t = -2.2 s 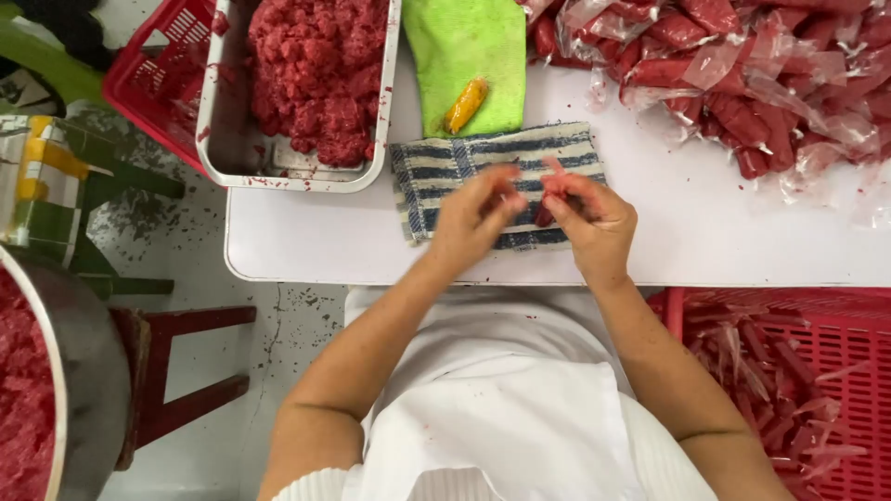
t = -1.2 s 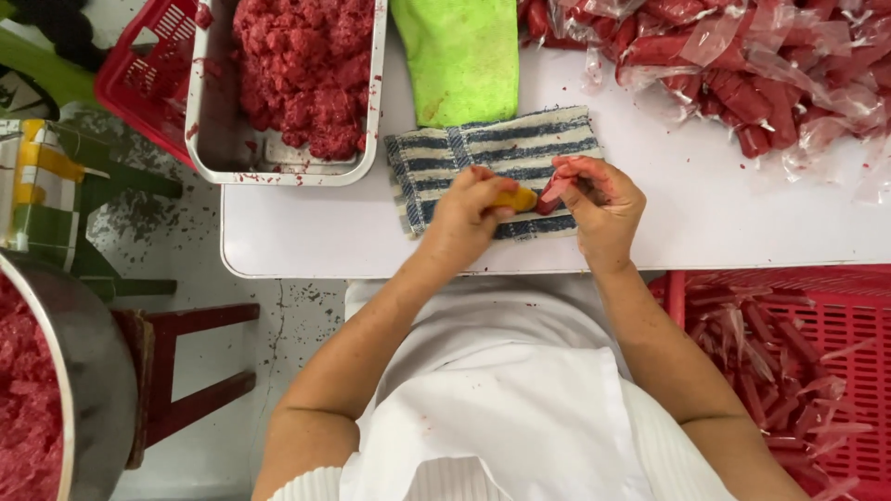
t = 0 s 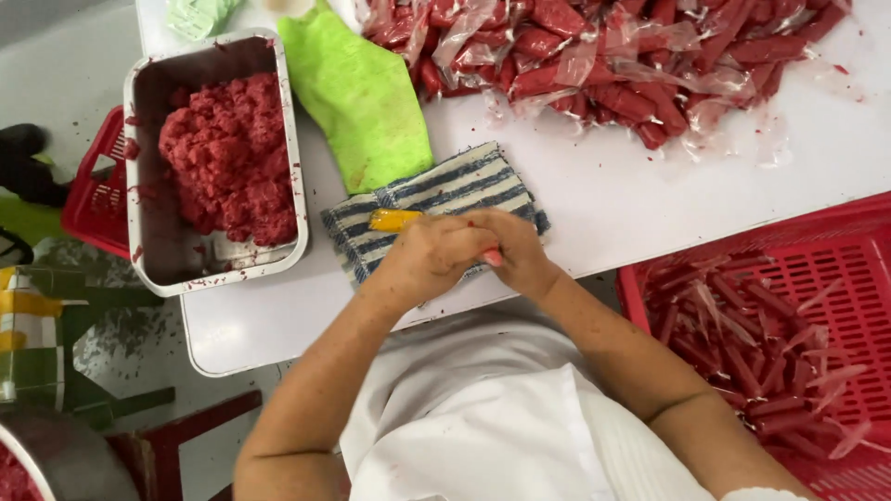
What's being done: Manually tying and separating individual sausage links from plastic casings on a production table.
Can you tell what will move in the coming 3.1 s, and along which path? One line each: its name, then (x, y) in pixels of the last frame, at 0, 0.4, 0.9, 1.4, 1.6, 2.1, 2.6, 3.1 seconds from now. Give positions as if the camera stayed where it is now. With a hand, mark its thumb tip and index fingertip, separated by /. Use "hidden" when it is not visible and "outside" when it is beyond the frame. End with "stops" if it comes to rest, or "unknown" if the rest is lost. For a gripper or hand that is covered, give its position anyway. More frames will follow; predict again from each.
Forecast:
small yellow hand tool: (395, 220) (416, 220) (376, 156) (376, 156) (376, 156) (385, 155) (462, 220) (384, 169)
red sausage in clear casing: (493, 255) (707, 335) hidden hidden hidden hidden hidden hidden
red sausage in clear casing: hidden hidden hidden (557, 237) (505, 267) (493, 211) (501, 209) (490, 197)
left hand: (490, 244)/(483, 249) (416, 231)/(412, 192) (399, 184)/(397, 134) (536, 234)/(515, 170) (535, 231)/(539, 196) (355, 177)/(381, 154) (456, 229)/(453, 213) (504, 213)/(463, 155)
right hand: (477, 256)/(462, 238) (700, 330)/(704, 346) (605, 117)/(618, 68) (548, 255)/(559, 198) (500, 228)/(493, 216) (561, 148)/(537, 174) (572, 145)/(544, 165) (534, 153)/(511, 172)

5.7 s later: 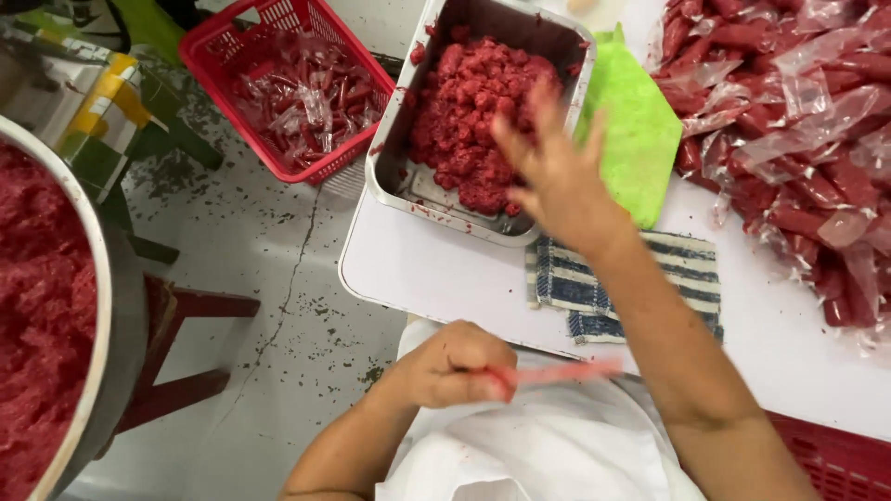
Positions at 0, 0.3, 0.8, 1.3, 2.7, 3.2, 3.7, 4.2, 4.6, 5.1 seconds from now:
red sausage in clear casing: (493, 377) (542, 374) (675, 321) (688, 353) (674, 277) (673, 313) (667, 307) (693, 327) (783, 438) hidden
left hand: (501, 388)/(506, 393) (572, 323)/(568, 344) (664, 368)/(657, 295) (753, 287)/(721, 318) (659, 303)/(667, 320) (675, 363)/(675, 315) (657, 337)/(659, 322) (689, 322)/(691, 316) (756, 368)/(763, 369) (721, 370)/(729, 365)
right hand: (504, 187)/(499, 109) (589, 318)/(554, 298) (743, 312)/(705, 326) (691, 321)/(682, 338) (685, 300)/(680, 310) (672, 325)/(668, 327) (667, 311)/(666, 298) (690, 325)/(675, 284) (776, 447)/(757, 432) outside

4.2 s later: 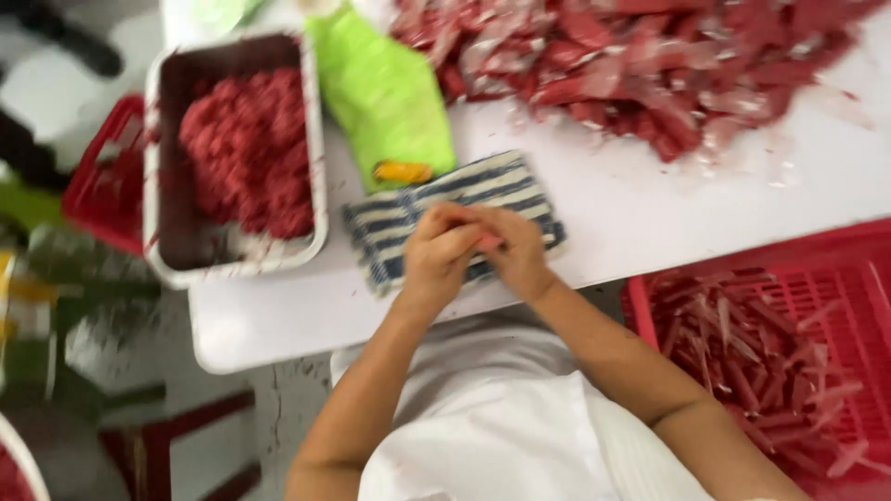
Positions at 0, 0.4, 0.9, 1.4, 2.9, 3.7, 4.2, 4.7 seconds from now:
red sausage in clear casing: (490, 242) (618, 301) hidden hidden hidden hidden hidden hidden
red sausage in clear casing: hidden hidden hidden (661, 183) (427, 280) (410, 305) (339, 348) (288, 385)
left hand: (485, 240)/(485, 233) (552, 252)/(564, 248) (547, 265)/(553, 256) (551, 251)/(546, 212) (440, 284)/(437, 297) (440, 316)/(422, 313) (348, 349)/(334, 370) (277, 381)/(317, 389)
right hand: (473, 245)/(464, 211) (607, 315)/(600, 305) (780, 86)/(749, 69) (695, 180)/(700, 161) (468, 254)/(465, 260) (428, 262)/(438, 261) (364, 293)/(392, 276) (279, 194)/(187, 177)

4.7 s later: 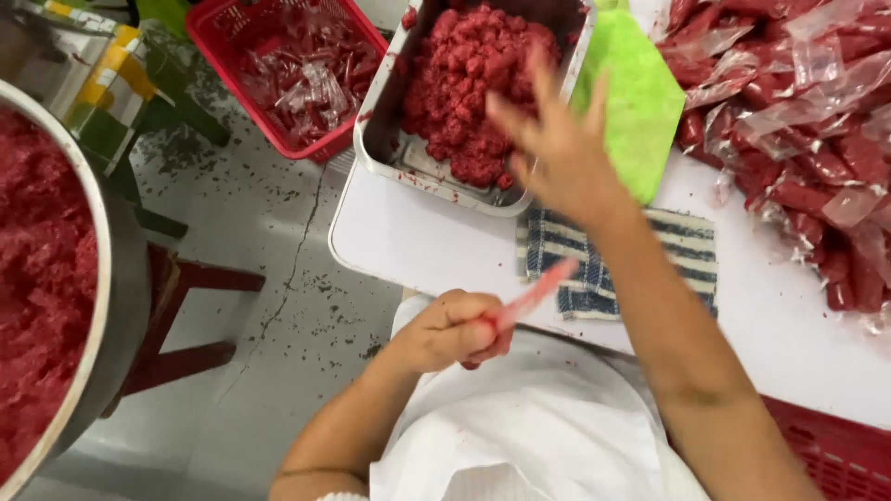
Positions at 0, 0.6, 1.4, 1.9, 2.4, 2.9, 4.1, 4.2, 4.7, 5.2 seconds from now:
red sausage in clear casing: (484, 335) (585, 266) (618, 278) (591, 311) (584, 260) (582, 262) (625, 246) (621, 289) (624, 296) (609, 307)
left hand: (493, 330)/(497, 352) (607, 293)/(624, 243) (658, 260)/(676, 261) (703, 249)/(737, 205) (505, 297)/(532, 289) (555, 300)/(559, 302) (619, 280)/(618, 301) (620, 285)/(616, 302) (633, 322)/(617, 292) (618, 295)/(626, 277)
right hand: (513, 150)/(492, 97) (584, 258)/(575, 255) (618, 277)/(603, 298) (602, 283)/(595, 277) (564, 294)/(557, 297) (569, 293)/(558, 282) (640, 296)/(639, 303) (639, 294)/(639, 301) (629, 301)/(621, 296) (602, 292)/(631, 262)

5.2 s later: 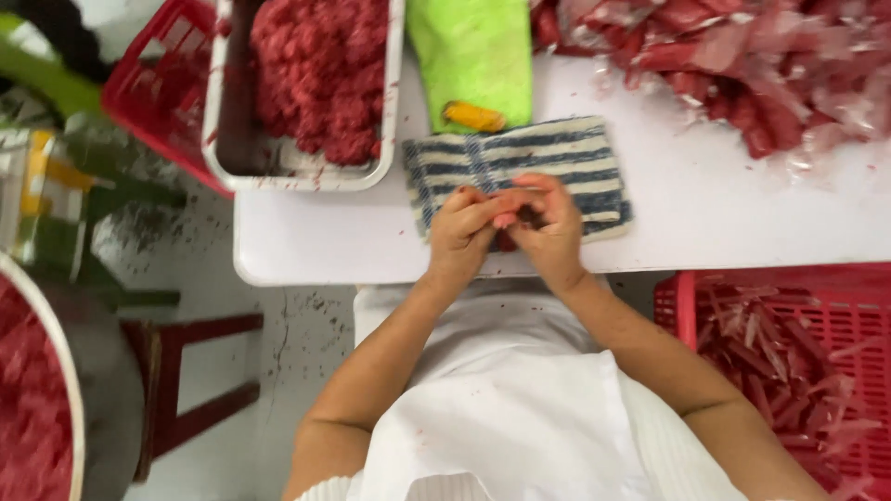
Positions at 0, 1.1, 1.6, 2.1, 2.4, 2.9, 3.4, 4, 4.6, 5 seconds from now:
red sausage in clear casing: hidden hidden (669, 192) (543, 225) (535, 224) (502, 238) (463, 269) (508, 348) (482, 165) (516, 213)
left hand: (508, 219)/(510, 198) (584, 231)/(600, 224) (661, 250)/(647, 150) (547, 235)/(557, 213) (546, 196)/(554, 154) (547, 149)/(547, 182) (394, 218)/(447, 208) (495, 330)/(493, 316) (506, 204)/(514, 223) (501, 213)/(505, 215)
right hand: (497, 221)/(517, 182) outside (756, 149)/(768, 158) (617, 183)/(582, 179) (532, 192)/(510, 208) (523, 214)/(499, 226) (488, 233)/(482, 232) (544, 333)/(536, 345) (513, 204)/(511, 211) (514, 222)/(518, 229)

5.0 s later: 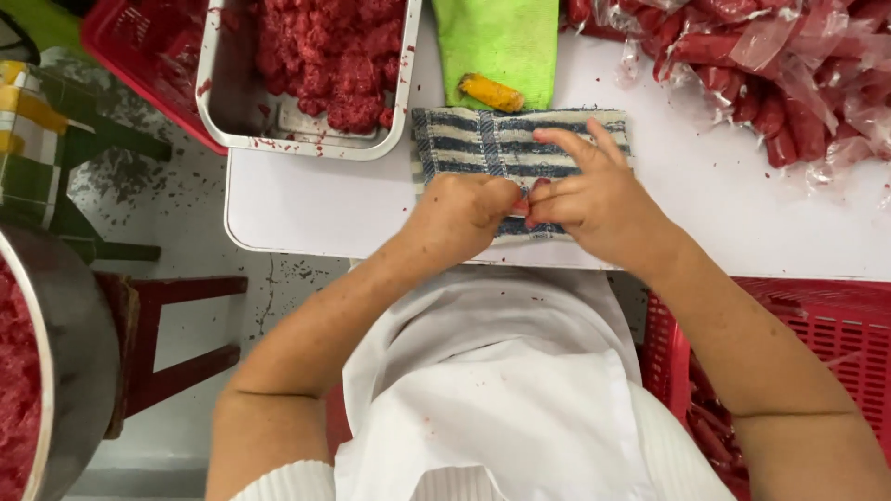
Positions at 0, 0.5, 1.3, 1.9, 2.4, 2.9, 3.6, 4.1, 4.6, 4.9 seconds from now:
red sausage in clear casing: (533, 199) (559, 160) (520, 193) (480, 207) (453, 222) (387, 241) (395, 251) (511, 214) (551, 202) (556, 172)
left hand: (518, 197)/(521, 200) (571, 207)/(556, 159) (537, 215)/(542, 181) (496, 217)/(479, 226) (485, 243)/(461, 224) (388, 260)/(418, 219) (425, 195)/(430, 213) (541, 174)/(545, 184) (480, 132)/(504, 165) (522, 247)/(525, 258)
right hand: (531, 208)/(533, 215) (568, 181)/(556, 172) (702, 150)/(697, 147) (508, 191)/(496, 175) (465, 193)/(452, 194) (417, 183)/(418, 164) (416, 168)/(390, 151) (531, 199)/(550, 219) (553, 200)/(560, 200) (545, 231)/(529, 226)

